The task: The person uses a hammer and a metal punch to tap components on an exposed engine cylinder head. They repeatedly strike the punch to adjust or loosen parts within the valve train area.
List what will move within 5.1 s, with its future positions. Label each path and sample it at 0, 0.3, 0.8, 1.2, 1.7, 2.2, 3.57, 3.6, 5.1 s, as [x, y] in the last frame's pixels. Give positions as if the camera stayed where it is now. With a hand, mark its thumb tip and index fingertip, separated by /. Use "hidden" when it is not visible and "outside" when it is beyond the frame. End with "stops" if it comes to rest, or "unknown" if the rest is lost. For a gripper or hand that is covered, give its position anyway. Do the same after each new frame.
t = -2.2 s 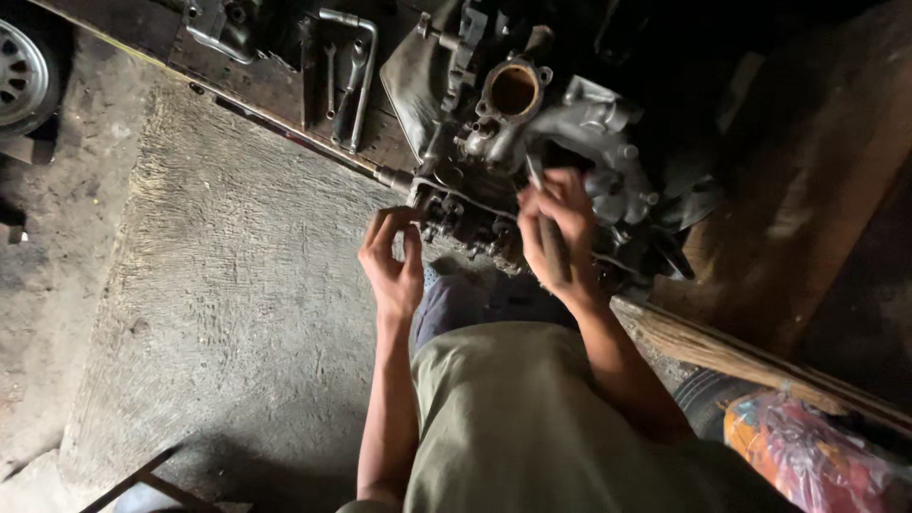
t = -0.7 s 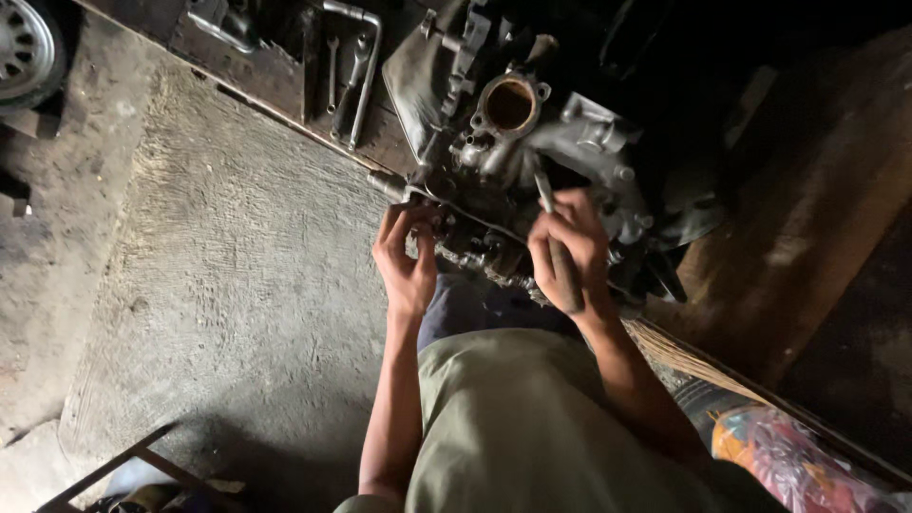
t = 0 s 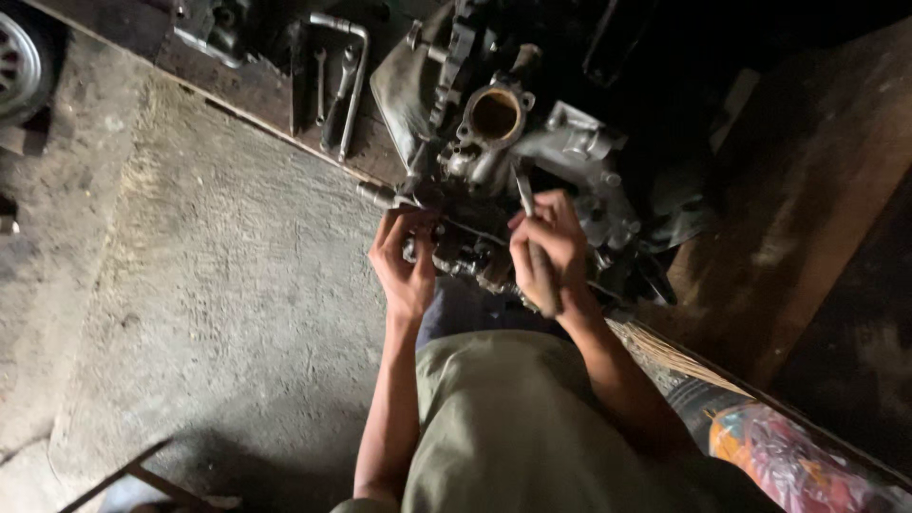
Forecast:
wooden-handled metal tool: [536, 245] [540, 241] [557, 211] [575, 202] [546, 222] [555, 232] [548, 230] [554, 228] [562, 230]
left hand: [419, 230]/[430, 214] [410, 236]/[422, 219] [409, 239]/[422, 224] [407, 243]/[419, 225] [400, 246]/[412, 229] [403, 243]/[414, 225] [398, 249]/[407, 235] stops
right hand: [519, 228]/[525, 237] [522, 214]/[523, 222] [526, 194]/[525, 211] [541, 194]/[541, 209] [533, 211]/[534, 225] [526, 212]/[529, 225] [528, 209]/[528, 228] [529, 206]/[529, 225] [543, 215]/[545, 230]

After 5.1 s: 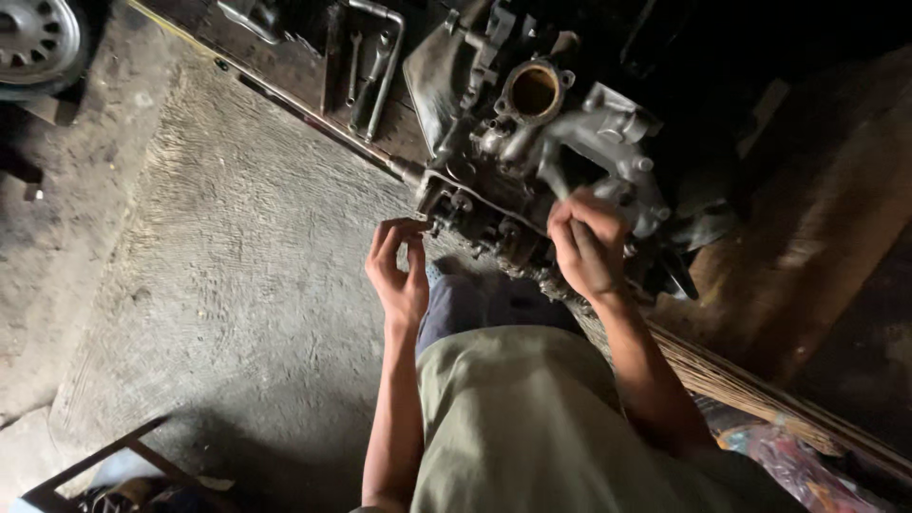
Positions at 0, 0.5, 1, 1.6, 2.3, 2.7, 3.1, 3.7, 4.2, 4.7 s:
wooden-handled metal tool: [579, 228] [584, 213] [602, 215] [599, 218] [573, 217] [558, 219] [555, 219] [530, 246] [535, 242] [590, 213]
right hand: [560, 211]/[561, 226] [565, 202]/[556, 209] [566, 192]/[561, 200] [563, 193]/[559, 206] [541, 192]/[537, 211] [524, 186]/[524, 203] [525, 194]/[528, 203] [511, 216]/[513, 219] [519, 216]/[526, 218] [558, 189]/[569, 195]

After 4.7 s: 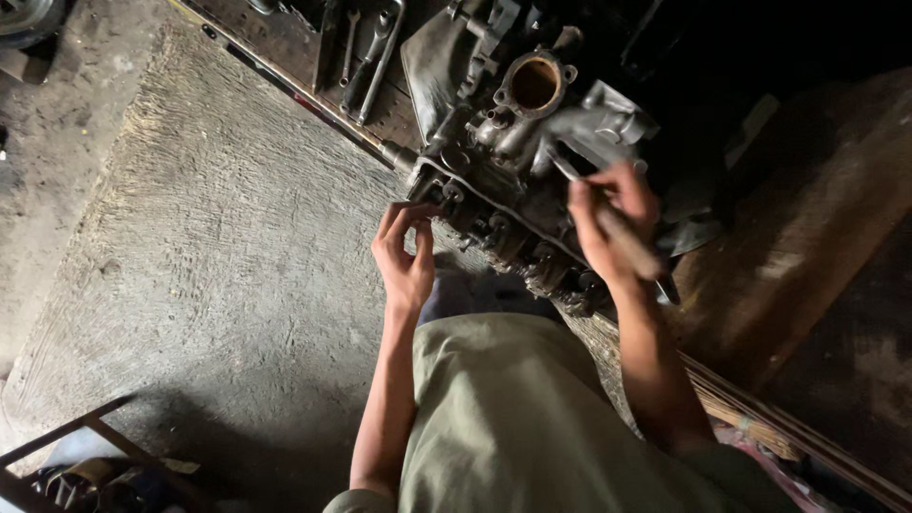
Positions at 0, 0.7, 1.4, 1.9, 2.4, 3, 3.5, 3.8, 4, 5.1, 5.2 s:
wooden-handled metal tool: [601, 211] [639, 188] [635, 187] [650, 204] [621, 229] [678, 182] [640, 205] [654, 189] [647, 188] [614, 176] [627, 186]
left hand: [420, 225]/[434, 208] [413, 229]/[426, 216] [413, 228]/[429, 214] [409, 226]/[427, 214] [413, 223]/[430, 212] [417, 229]/[435, 220] [479, 210]/[447, 149] [495, 209]/[463, 148] stops
right hand: [572, 184]/[581, 192] [603, 167]/[607, 189] [614, 165]/[618, 185] [614, 175]/[613, 192] [609, 186]/[608, 201] [652, 155]/[648, 171] [610, 174]/[609, 183] [621, 164]/[618, 175] [615, 163]/[614, 170] [602, 153]/[593, 165] [604, 158]/[598, 168]

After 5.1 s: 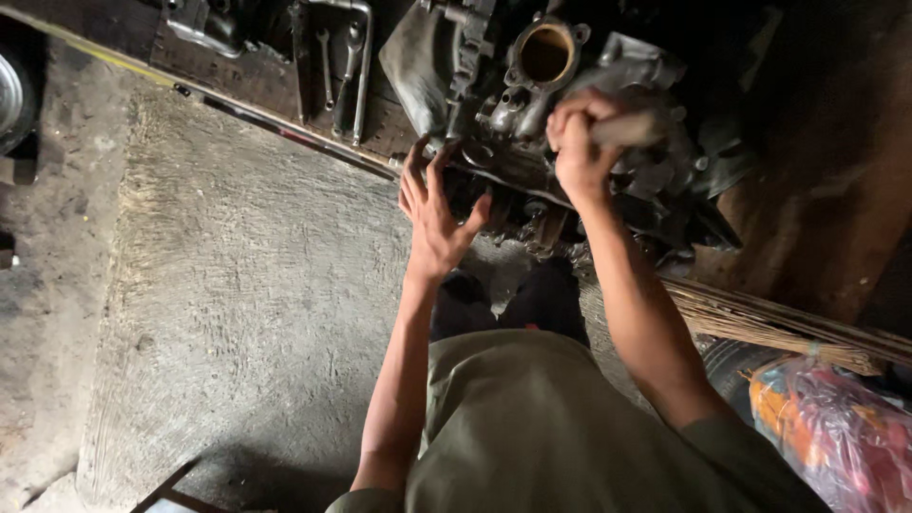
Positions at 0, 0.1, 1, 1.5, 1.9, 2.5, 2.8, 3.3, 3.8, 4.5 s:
wooden-handled metal tool: [598, 133] [615, 139] [609, 127] [628, 132] [645, 140] [628, 131] [634, 132] [664, 107] [666, 116] [631, 148]
right hand: [580, 113]/[574, 128] [584, 117]/[580, 129] [585, 112]/[587, 114] [597, 114]/[595, 111] [610, 122]/[614, 124] [592, 116]/[589, 123] [598, 112]/[597, 121] [626, 83]/[624, 99] [632, 81]/[634, 90] [611, 98]/[608, 116]

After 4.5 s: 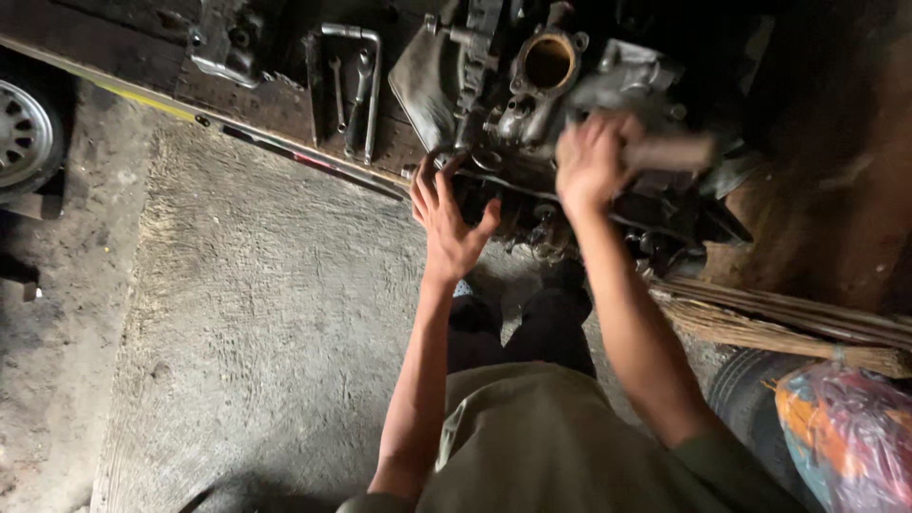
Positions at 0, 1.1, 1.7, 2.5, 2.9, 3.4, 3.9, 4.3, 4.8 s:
wooden-handled metal tool: [633, 152] [630, 180] [669, 109] [705, 101] [661, 120] [637, 176] [746, 124] [707, 84] [626, 166]
right hand: [610, 106]/[609, 123] [610, 133]/[607, 142] [635, 88]/[627, 104] [666, 66]/[669, 75] [633, 70]/[633, 81] [603, 149]/[607, 157] [771, 77]/[751, 100] [751, 35]/[707, 87] [624, 141]/[620, 156]

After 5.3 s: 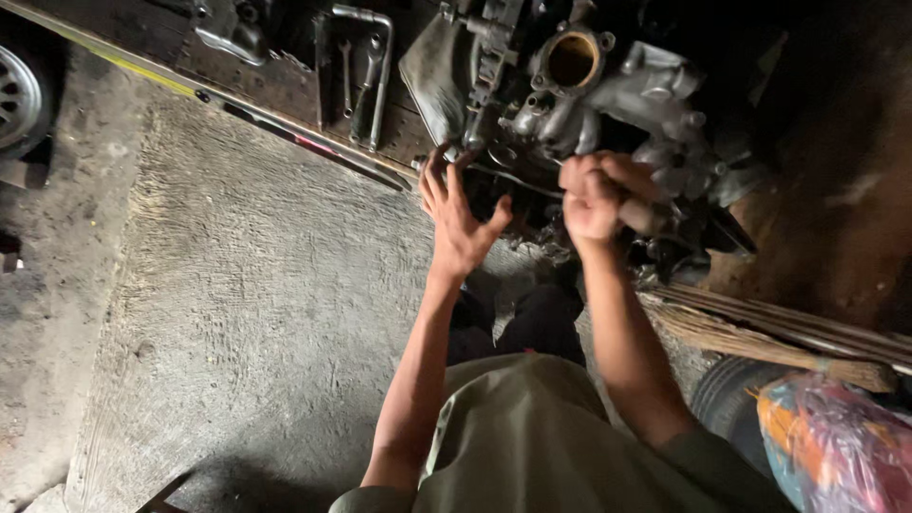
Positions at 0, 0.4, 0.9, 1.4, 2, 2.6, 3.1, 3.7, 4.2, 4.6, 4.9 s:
wooden-handled metal tool: [616, 204] [625, 182] [642, 184] [625, 163] [648, 181] [621, 175] [610, 199] [601, 236] [619, 218] [636, 211] [646, 215]
right hand: [615, 176]/[612, 184] [612, 165]/[611, 167] [634, 154]/[631, 167] [621, 147]/[619, 161] [630, 154]/[633, 169] [616, 161]/[622, 170] [602, 182]/[607, 193] [571, 213]/[587, 231] [588, 196]/[607, 210] [608, 199]/[624, 206] [604, 198]/[624, 208]

